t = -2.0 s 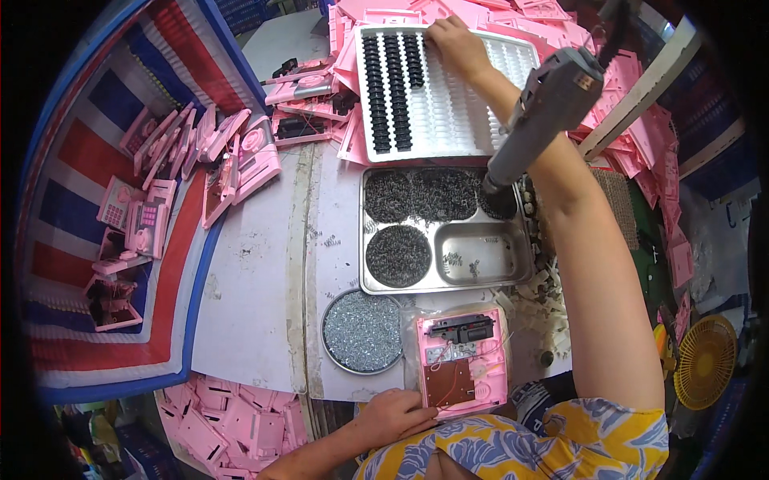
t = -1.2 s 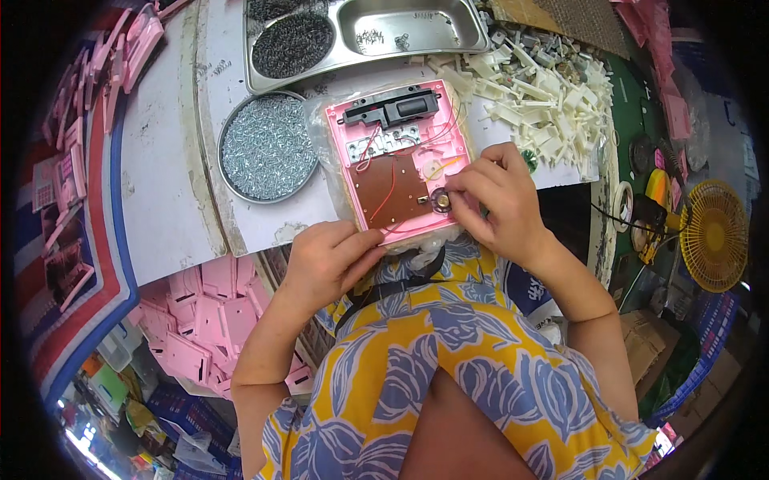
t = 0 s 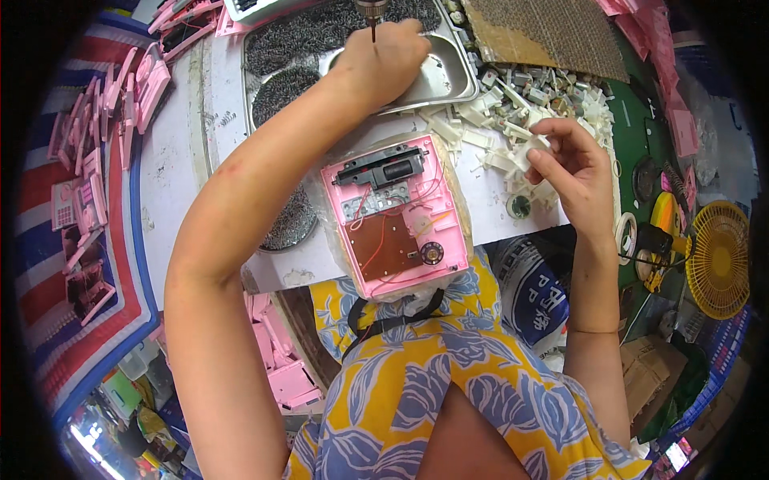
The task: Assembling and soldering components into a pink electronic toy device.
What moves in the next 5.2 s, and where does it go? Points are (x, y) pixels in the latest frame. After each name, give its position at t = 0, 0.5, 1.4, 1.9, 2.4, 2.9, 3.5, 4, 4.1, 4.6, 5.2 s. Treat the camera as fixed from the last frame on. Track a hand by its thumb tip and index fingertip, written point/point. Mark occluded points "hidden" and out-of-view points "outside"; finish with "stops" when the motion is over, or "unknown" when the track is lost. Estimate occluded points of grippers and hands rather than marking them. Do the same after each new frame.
white plastic latch: (530, 149) (458, 268) (528, 217) (447, 225) (438, 224) stops
small metal spring: hidden (412, 261) (503, 208) (422, 228) (418, 227) stops
small silver motor: hidden hidden hidden hidden hidden hidden hidden (527, 87) (534, 90) (551, 151) (589, 178)
left hand: (408, 63)/(408, 50) (378, 259)/(381, 246) (418, 229)/(415, 225) (407, 267)/(413, 259) (410, 266)/(414, 258) (393, 271)/(379, 250) (419, 205)/(414, 193) (356, 243)/(349, 234) (379, 237)/(373, 222) (539, 147)/(530, 144) (515, 32)/(504, 20)
right hand: (530, 154)/(534, 130) (463, 278)/(464, 253) (531, 231)/(515, 199) (469, 231)/(462, 216) (463, 230)/(453, 213) (450, 222)/(450, 207) (528, 179)/(532, 175) (519, 89)/(528, 80) (528, 89)/(537, 78) (545, 178)/(555, 139) (583, 197)/(590, 154)

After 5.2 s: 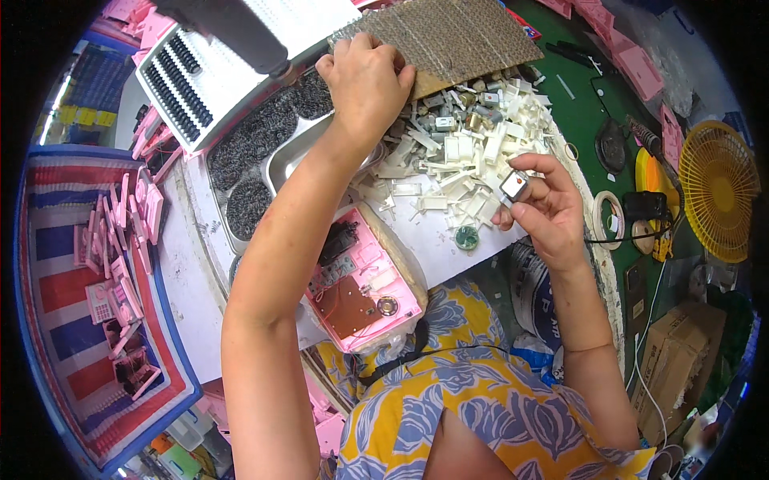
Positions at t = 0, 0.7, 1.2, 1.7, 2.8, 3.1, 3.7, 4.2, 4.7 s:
small silver motor: (514, 185) (470, 228) (456, 266) (411, 294) (405, 307) (439, 249) (374, 248) (370, 251) (366, 253)
small white plastic cam: hidden hidden (404, 314) (408, 311) (421, 267) (425, 255) (365, 256) hidden hidden
left hand: (408, 68)/(395, 61) (382, 282)/(382, 273) (401, 319)/(391, 298) (402, 319)/(384, 294) (375, 319)/(355, 307) (372, 271)/(361, 258) (325, 301)/(317, 297) (311, 290)/(305, 284) (348, 314)/(334, 314)
right hand: (512, 208)/(508, 158) (483, 239)/(466, 217) (456, 286)/(440, 243) (416, 316)/(396, 280) (426, 309)/(408, 303) (445, 261)/(436, 237) (390, 248)/(375, 235) (357, 275)/(347, 266) (366, 268)/(363, 262)

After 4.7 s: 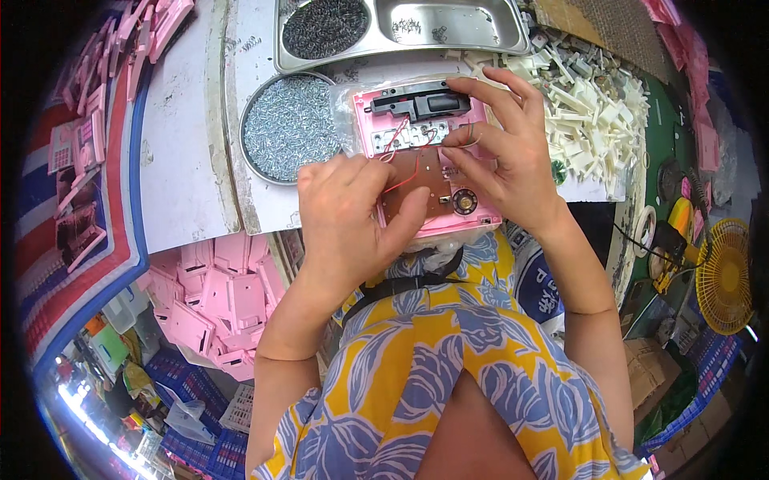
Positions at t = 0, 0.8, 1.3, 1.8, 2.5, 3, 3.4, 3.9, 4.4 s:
black soldering iron: hidden hidden hidden hidden hidden hidden (586, 208) (558, 201) (552, 215)
left hand: (410, 196)/(393, 190) (434, 150)/(429, 142) (402, 149)/(396, 142) (463, 157)/(464, 123) (417, 150)/(417, 144) (448, 151)/(444, 142) (459, 147)/(455, 137) stops
right hand: (456, 151)/(462, 142) (466, 141)/(472, 132) (492, 154)/(497, 115) (477, 139)/(483, 130) (682, 198)/(685, 188) (709, 263)/(706, 263) (587, 216)/(589, 187) (543, 205)/(548, 179) (533, 219)/(545, 198)

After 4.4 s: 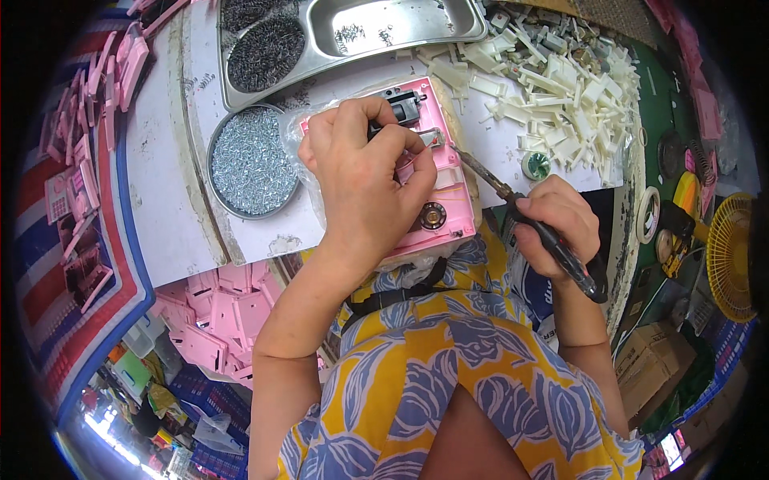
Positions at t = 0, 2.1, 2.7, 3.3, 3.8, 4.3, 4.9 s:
black soldering iron: (531, 218) (543, 198) (542, 196) (531, 191) (544, 196) (551, 152) (442, 111)
left hand: (418, 157)/(413, 152) (421, 149)/(414, 146) (420, 148)/(415, 142) (422, 147)/(414, 142) (428, 155)/(407, 135) (371, 155)/(364, 147) (389, 157)/(386, 153)
right hand: (511, 225)/(520, 202) (526, 200)/(531, 174) (525, 197)/(531, 171) (512, 194)/(515, 170) (530, 199)/(536, 172) (532, 159)/(541, 114) (409, 144)/(402, 66)

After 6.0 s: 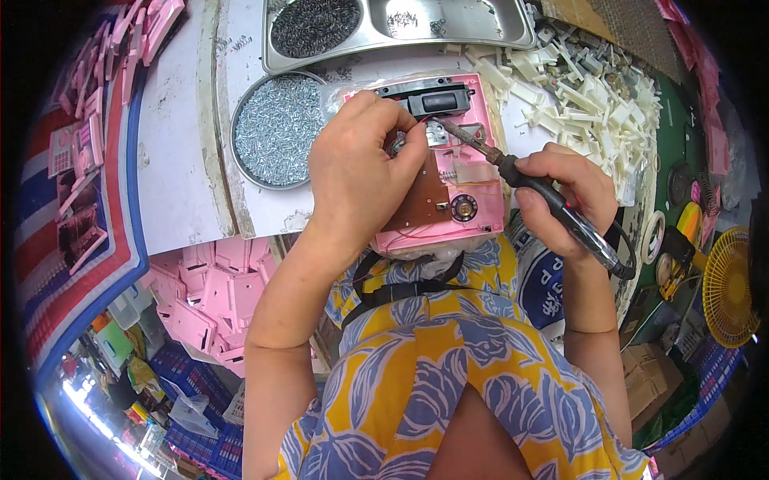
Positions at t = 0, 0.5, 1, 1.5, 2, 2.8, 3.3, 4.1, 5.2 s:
black soldering iron: (531, 186) (529, 183) (525, 180) (529, 172) (555, 185) (599, 185) (592, 189) (538, 167) (563, 245)
left hand: (417, 131)/(405, 134) (418, 129)/(405, 133) (416, 129)/(405, 134) (418, 128)/(407, 133) (417, 128)/(406, 133) (452, 203)/(450, 177) (468, 187)/(472, 177) (457, 189)/(456, 183) (457, 196)/(457, 187)
right hand: (516, 193)/(521, 163) (510, 190)/(513, 160) (508, 186)/(509, 155) (509, 178)/(510, 149) (542, 192)/(550, 163) (589, 193)/(600, 166) (585, 197)/(599, 169) (509, 199)/(528, 157) (557, 251)/(556, 229)

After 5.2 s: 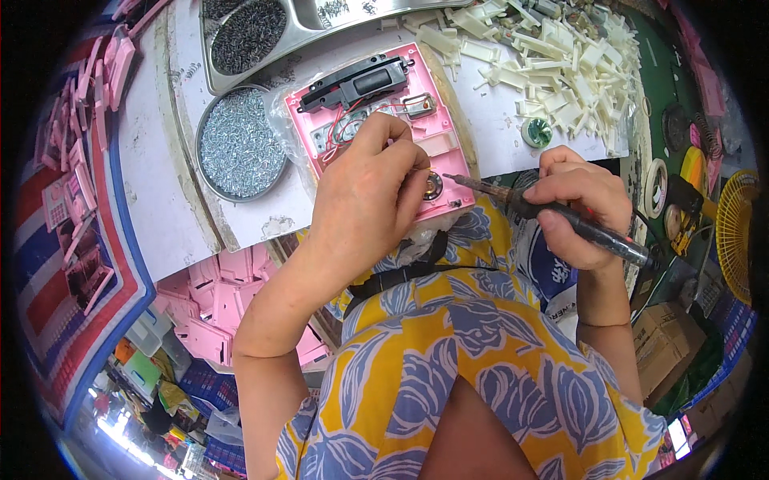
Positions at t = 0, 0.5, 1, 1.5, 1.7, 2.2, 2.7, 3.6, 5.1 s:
black soldering iron: (543, 210) (552, 209) (542, 213) (695, 216) (726, 232) hidden hidden hidden hidden
left hand: (420, 174)/(417, 166) (417, 185)/(427, 170) (417, 198)/(422, 181) (408, 200)/(425, 180) (406, 184)/(424, 170) (412, 189)/(431, 153) (365, 170)/(372, 145) (395, 133)/(408, 108) (401, 144)/(405, 106)
right hand: (538, 217)/(532, 193) (549, 217)/(544, 191) (528, 221)/(525, 197) (692, 191)/(690, 173) (735, 230)/(734, 223) (717, 181)/(710, 158) (437, 197)/(436, 164) (446, 110)/(455, 102) (445, 105)/(460, 98)

